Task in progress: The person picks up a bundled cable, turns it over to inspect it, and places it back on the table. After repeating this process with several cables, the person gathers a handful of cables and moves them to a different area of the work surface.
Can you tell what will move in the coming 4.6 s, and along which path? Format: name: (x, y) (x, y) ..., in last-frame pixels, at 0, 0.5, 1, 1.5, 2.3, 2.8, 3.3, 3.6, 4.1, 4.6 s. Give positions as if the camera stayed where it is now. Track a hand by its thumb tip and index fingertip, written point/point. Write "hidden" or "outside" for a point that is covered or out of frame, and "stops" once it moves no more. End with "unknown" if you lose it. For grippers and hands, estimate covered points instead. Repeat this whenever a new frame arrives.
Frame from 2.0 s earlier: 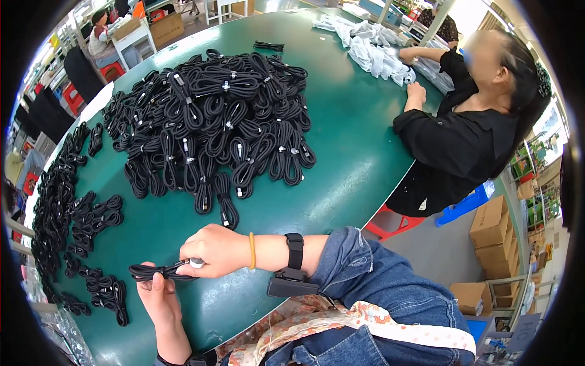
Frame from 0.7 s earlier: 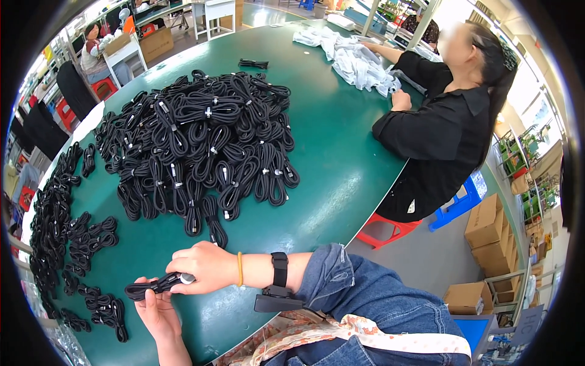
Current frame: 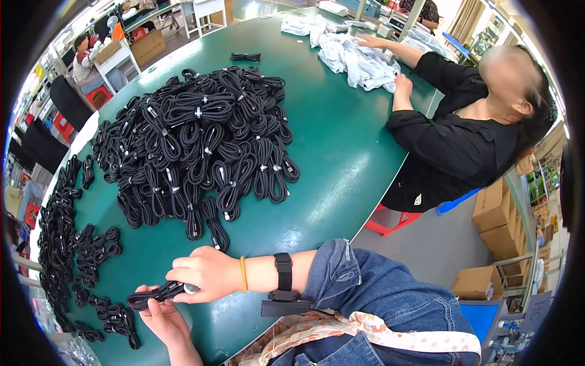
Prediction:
bundled black cable: (157, 295) (159, 293) (159, 293) (157, 287) (168, 289) (167, 283) (141, 156) hidden hidden hidden
bundled black cable: (131, 328) (131, 328) (131, 328) (131, 328) (131, 328) (131, 328) (127, 328) (153, 302) (151, 290) (167, 288)
small grey tool with white end: (191, 287) (189, 282) (187, 276) (197, 267) (200, 258) (197, 263) (207, 242) (203, 255) (196, 267) (196, 255)
left hand: (151, 304)/(143, 286) (157, 299)/(145, 286) (150, 297)/(151, 285) (151, 296)/(147, 282) (158, 299)/(159, 291) (137, 293)/(139, 283) (144, 310)/(125, 306) (161, 310)/(144, 289) (149, 306)/(131, 287) (172, 304)/(148, 280)
right hand: (183, 297)/(176, 276) (180, 292)/(176, 272) (182, 294)/(187, 282) (183, 276)/(173, 262) (183, 263)/(187, 266) (185, 278)/(181, 271) (184, 222)/(168, 208) (181, 253)/(168, 241) (181, 282)/(165, 255) (180, 264)/(179, 259)

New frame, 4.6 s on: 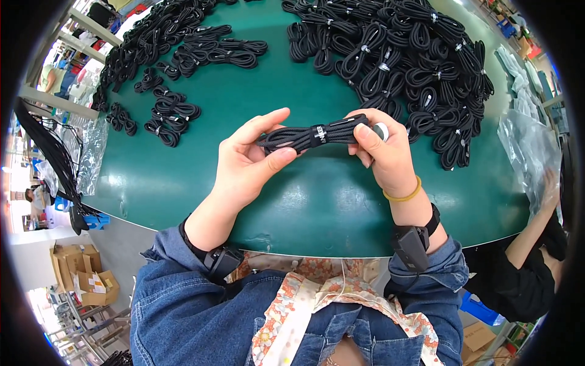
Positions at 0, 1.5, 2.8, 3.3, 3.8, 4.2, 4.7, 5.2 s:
bundled black cable: (316, 135) (322, 140) (426, 37) hidden hidden hidden hidden hidden
bundled black cable: hidden hidden (275, 116) (296, 122) (308, 125) (314, 131) (325, 135) (315, 118)
small grey tool with white end: (378, 135) (381, 134) (380, 143) (364, 137) (374, 140) (376, 133) (379, 141) (397, 140)
left hand: (291, 154)/(283, 109) (299, 153)/(291, 115) (265, 137)/(258, 121) (283, 143)/(273, 111) (287, 142)/(276, 112) (293, 146)/(283, 115) (288, 149)/(286, 121) (249, 122)/(238, 98)
right hand: (356, 127)/(345, 122) (359, 116)/(354, 134) (377, 115)/(355, 91) (341, 130)/(334, 107) (346, 136)/(340, 111) (351, 129)/(343, 126) (362, 118)/(353, 127) (383, 122)/(370, 112)

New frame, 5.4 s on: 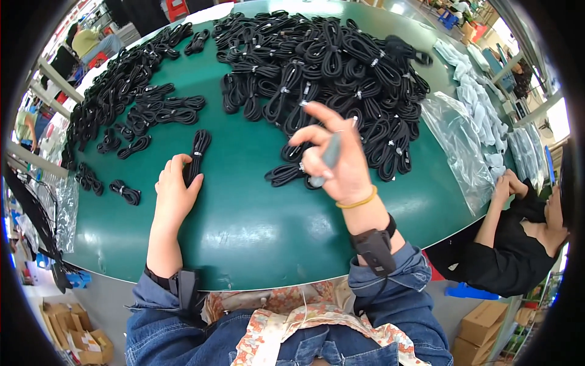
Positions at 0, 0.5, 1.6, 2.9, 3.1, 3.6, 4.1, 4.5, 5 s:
bundled black cable: (407, 50) (458, 95) stops
bundled black cable: (197, 154) (238, 179) (217, 186) (216, 184) (222, 188) (216, 193) (231, 187) (217, 188) (260, 216)
small grey tool with white end: (328, 157) (284, 169) (270, 177) (272, 167) (279, 175) (266, 181) (263, 184) (261, 179) (275, 188)
left hand: (197, 178)/(188, 160) (210, 191)/(213, 177) (194, 190)/(194, 170) (205, 195)/(199, 169) (210, 197)/(204, 169) (207, 198)/(195, 170) (199, 181)/(212, 167) (203, 191)/(194, 163) (154, 174)/(174, 155)
right hand: (333, 124)/(314, 108) (261, 174)/(252, 161) (253, 191)/(245, 169) (251, 175)/(250, 165) (255, 185)/(252, 165) (247, 190)/(240, 180) (253, 197)/(241, 172) (249, 197)/(237, 173) (261, 198)/(259, 196)

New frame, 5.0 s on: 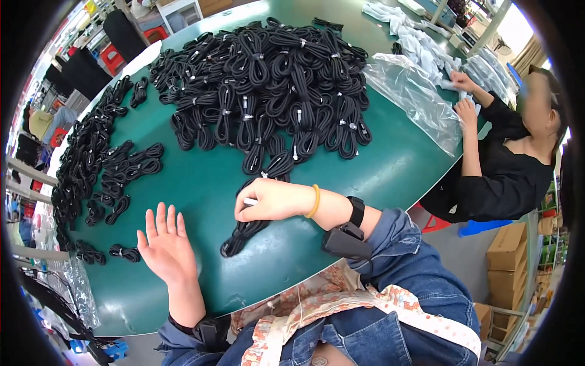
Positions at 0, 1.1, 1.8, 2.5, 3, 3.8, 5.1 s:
bundled black cable: (245, 232) (268, 174) stops
handful of bundled black cables: hidden (131, 163) (131, 163) (131, 163) (131, 163) (131, 163) (126, 184)
small grey tool with white end: (250, 202) (288, 226) stops
left hand: (142, 229)/(152, 206) (186, 208)/(175, 199) unknown
right hand: (239, 217)/(238, 215) (323, 246)/(326, 222) unknown

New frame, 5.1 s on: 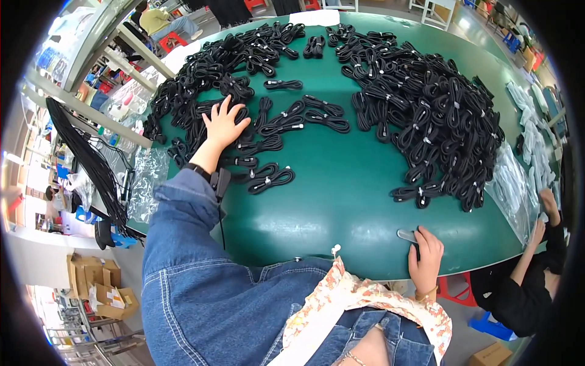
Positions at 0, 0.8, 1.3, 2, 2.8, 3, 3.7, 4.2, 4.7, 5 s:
bundled black cable: hidden hidden hidden (291, 155) (369, 180) (363, 185) (371, 174) (371, 178) (361, 234) (429, 123)
handful of bundled black cables: (270, 119) (308, 110) (275, 147) (249, 151) stops
small grey tool with white end: (408, 236) (408, 236) (408, 236) (414, 246) (423, 204) (421, 203) (423, 200) (424, 196) (392, 212) (445, 178)
left hand: (248, 121)/(241, 105) (335, 103)/(324, 79) (299, 141)/(297, 115) (288, 164)/(292, 146) (361, 193)/(352, 163) (355, 194)/(348, 167) (365, 193)/(356, 162) (368, 201)/(359, 172) (317, 161)/(312, 147) (294, 158)/(286, 138)
right hand: (417, 249)/(419, 234) (417, 250)/(420, 236) (418, 247)/(420, 236) (422, 250)/(418, 236) (403, 196)/(398, 181) (401, 196)/(395, 186) (406, 189)/(403, 173) (402, 192)/(403, 170) (381, 223)/(380, 215) (439, 168)/(426, 149)

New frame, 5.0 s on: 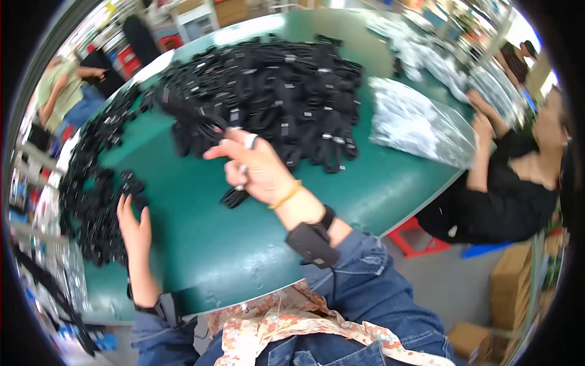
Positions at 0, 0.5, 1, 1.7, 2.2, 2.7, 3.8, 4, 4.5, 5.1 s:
bundled black cable: (194, 114) (260, 123) (300, 203) stops
bundled black cable: hidden (134, 204) (141, 209) (177, 217) (166, 220) (156, 222) (178, 203) (174, 218) (172, 218) (209, 257)
small grey tool with white end: (247, 156) (206, 181) (208, 187) (207, 206) (197, 210) (191, 208) (210, 193) (208, 216) (216, 200) (218, 223)
left hand: (140, 213)/(126, 198) (136, 204)/(125, 204) (141, 221)/(134, 222) (161, 226)/(162, 211) (155, 226)/(157, 215) (143, 222)/(149, 224) (165, 226)/(164, 207) (155, 223)/(162, 210) (162, 224)/(165, 212) (134, 211)/(137, 204)
right hand: (218, 152)/(208, 141) (190, 193)/(186, 189) (190, 196)/(188, 195) (189, 223)/(185, 208) (187, 225)/(184, 208) (182, 222)/(184, 218) (186, 199)/(184, 195) (188, 225)/(176, 208) (194, 210)/(186, 195) (205, 230)/(209, 232)

